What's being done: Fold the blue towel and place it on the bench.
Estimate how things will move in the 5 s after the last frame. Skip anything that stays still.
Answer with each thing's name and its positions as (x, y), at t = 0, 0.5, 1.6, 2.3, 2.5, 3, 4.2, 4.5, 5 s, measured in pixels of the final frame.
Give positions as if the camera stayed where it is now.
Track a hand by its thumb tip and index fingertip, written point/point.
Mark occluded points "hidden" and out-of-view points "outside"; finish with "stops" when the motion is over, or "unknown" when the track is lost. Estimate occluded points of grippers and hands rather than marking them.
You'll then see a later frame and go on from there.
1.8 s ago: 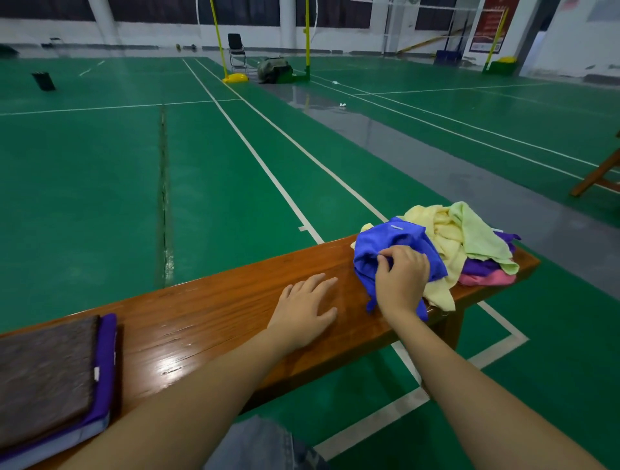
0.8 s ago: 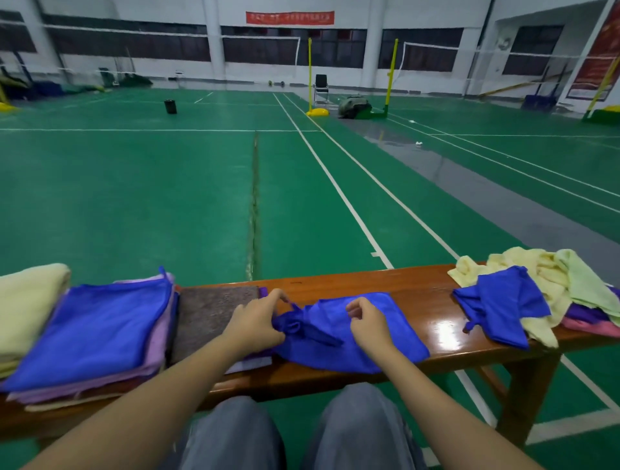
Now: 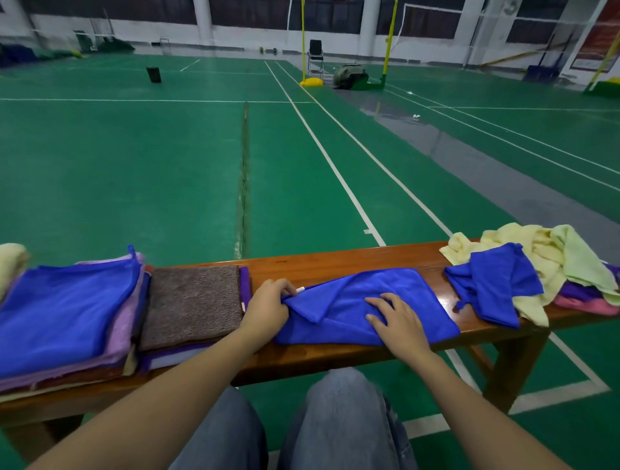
blue towel: (362, 308) (373, 305) (379, 306) (380, 307) (377, 306) (375, 305) (368, 300) (359, 300) (356, 305)
left hand: (278, 303)/(297, 297) (306, 286)/(313, 287) (309, 318)/(309, 307) (283, 293)/(291, 285) (277, 284)/(280, 273) (280, 272)/(281, 273) (291, 272)/(289, 271) (281, 271)/(281, 273) (279, 270)/(278, 271)
right hand: (367, 313)/(368, 296) (380, 306)/(381, 287) (340, 316)/(324, 303) (345, 277)/(341, 280) (331, 274)/(323, 273) (309, 268)/(303, 267) (290, 319)/(279, 312) (282, 330)/(280, 321) (286, 340)/(273, 339)

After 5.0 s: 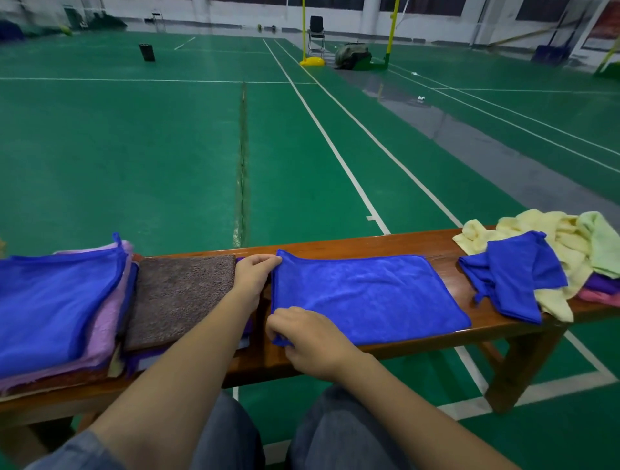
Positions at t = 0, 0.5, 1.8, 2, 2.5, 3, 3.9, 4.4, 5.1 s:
blue towel: (366, 298) (362, 300) (369, 300) (364, 298) (315, 303) (315, 302) (316, 302) (297, 280) (192, 287)
left hand: (281, 259)/(280, 261) (275, 266)/(282, 261) (310, 325)/(299, 271) (300, 335)/(293, 272) (270, 309)/(266, 271) (301, 290)/(280, 279) (298, 293)/(296, 261) (279, 301)/(271, 250) (159, 320)/(154, 257)
right hand: (291, 337)/(276, 337) (362, 295)/(360, 283) (440, 298)/(428, 268) (428, 282)/(419, 248) (285, 295)/(286, 262) (340, 300)/(347, 266) (346, 306)/(337, 280) (329, 288)/(320, 249) (221, 293)/(221, 251)

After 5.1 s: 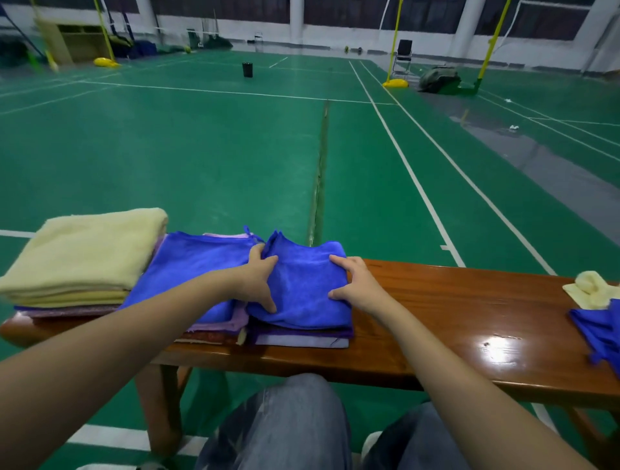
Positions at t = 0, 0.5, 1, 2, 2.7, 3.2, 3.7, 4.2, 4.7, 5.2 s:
blue towel: (603, 331) (603, 331) (603, 331) (562, 326) (416, 310) (409, 317) (404, 317) (399, 306) (405, 302) (403, 333)
left hand: (278, 306)/(276, 252) (316, 313)/(298, 268) (407, 309)/(378, 258) (504, 360)/(496, 318) (427, 326)/(423, 317) (412, 312)/(405, 329) (433, 310)/(451, 305) (427, 286)/(415, 285) (429, 269)/(419, 276) (403, 320)/(398, 323)
right hand: (327, 294)/(329, 257) (314, 307)/(323, 270) (388, 308)/(399, 272) (589, 351)/(590, 357) (455, 329)/(465, 335) (439, 353)/(439, 347) (466, 317)/(462, 268) (488, 291)/(488, 283) (490, 277)/(487, 275) (461, 337)/(467, 330)

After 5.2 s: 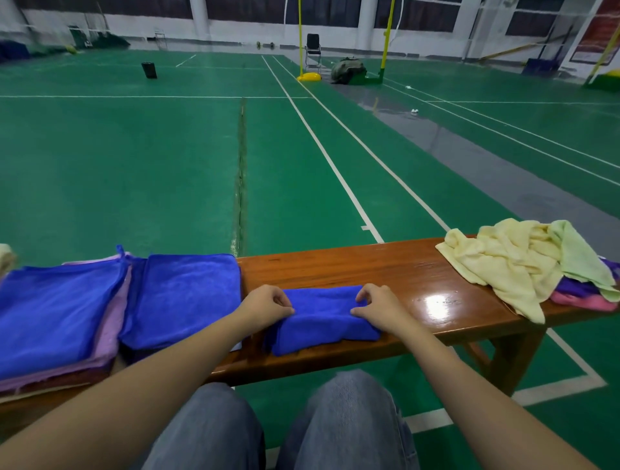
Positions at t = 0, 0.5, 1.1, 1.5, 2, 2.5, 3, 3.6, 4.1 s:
blue towel: (324, 316) (324, 319) (329, 329) (328, 277) (337, 230) (324, 316) (326, 291) (323, 312) (323, 308)
left hand: (296, 307)/(291, 311) (298, 318)/(283, 303) (304, 307)/(310, 285) (306, 250)/(310, 234) (305, 238)/(305, 211) (295, 300)/(291, 294) (312, 296)/(308, 277) (289, 301)/(285, 303) (299, 298)/(292, 271)
right hand: (350, 310)/(355, 303) (351, 308)/(359, 300) (361, 303)/(352, 295) (371, 251)/(364, 228) (382, 230)/(374, 212) (360, 295)/(368, 298) (357, 294)/(354, 282) (351, 295)/(358, 293) (353, 295)/(350, 275)

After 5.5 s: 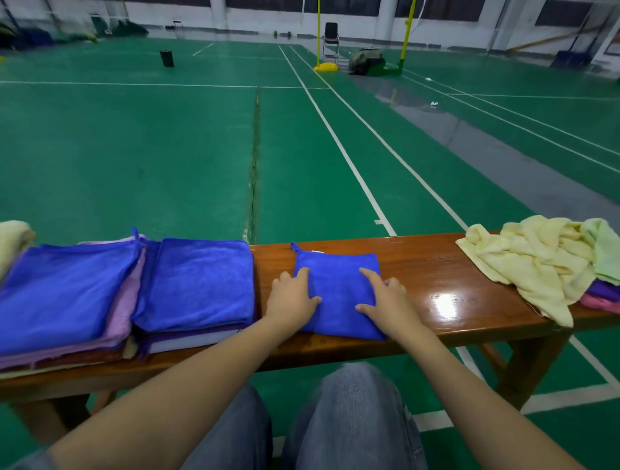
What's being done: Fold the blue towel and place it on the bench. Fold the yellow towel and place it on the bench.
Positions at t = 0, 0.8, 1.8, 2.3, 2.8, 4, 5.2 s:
blue towel: (338, 294) (334, 275) (213, 280) (214, 281) (204, 282) stops
yellow towel: (532, 261) (532, 261) (532, 261) (532, 261) (532, 261) (524, 263) (363, 288)
left hand: (319, 292)/(305, 266) (314, 284)/(301, 239) (205, 291)/(202, 259) (226, 292)/(216, 255) (409, 273)/(401, 235) (478, 269)/(468, 243) (312, 287)/(320, 283)
right hand: (356, 300)/(366, 266) (347, 291)/(355, 251) (212, 295)/(222, 255) (231, 299)/(240, 259) (410, 267)/(418, 239) (471, 289)/(479, 297) (386, 284)/(384, 279)

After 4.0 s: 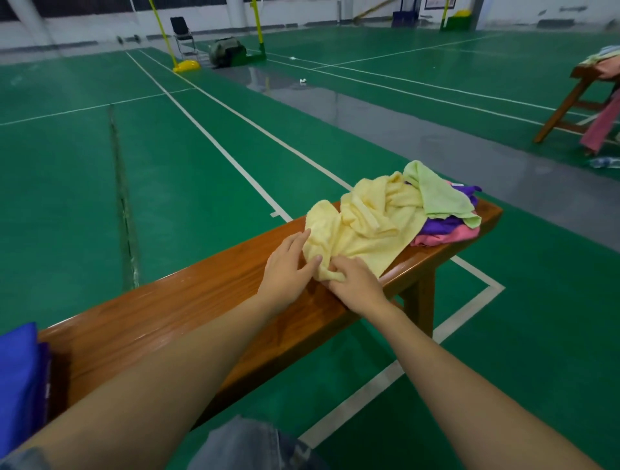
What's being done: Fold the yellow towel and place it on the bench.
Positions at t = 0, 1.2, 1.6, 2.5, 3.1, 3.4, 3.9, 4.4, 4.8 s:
yellow towel: (366, 226) (226, 312) (229, 315) (214, 308) (138, 293) (119, 291) (93, 284) (61, 296) (82, 295)
left hand: (320, 251)/(308, 225) (137, 350)/(152, 337) (155, 325)/(148, 311) (170, 262)/(167, 270) (6, 223)/outside outside outside outside outside
right hand: (323, 274)/(329, 280) (227, 307)/(233, 298) (259, 286)/(269, 286) (270, 269)/(258, 276) (164, 217)/(145, 211) (88, 176)/(83, 175) (36, 101)/outside (56, 57)/outside (69, 42)/outside

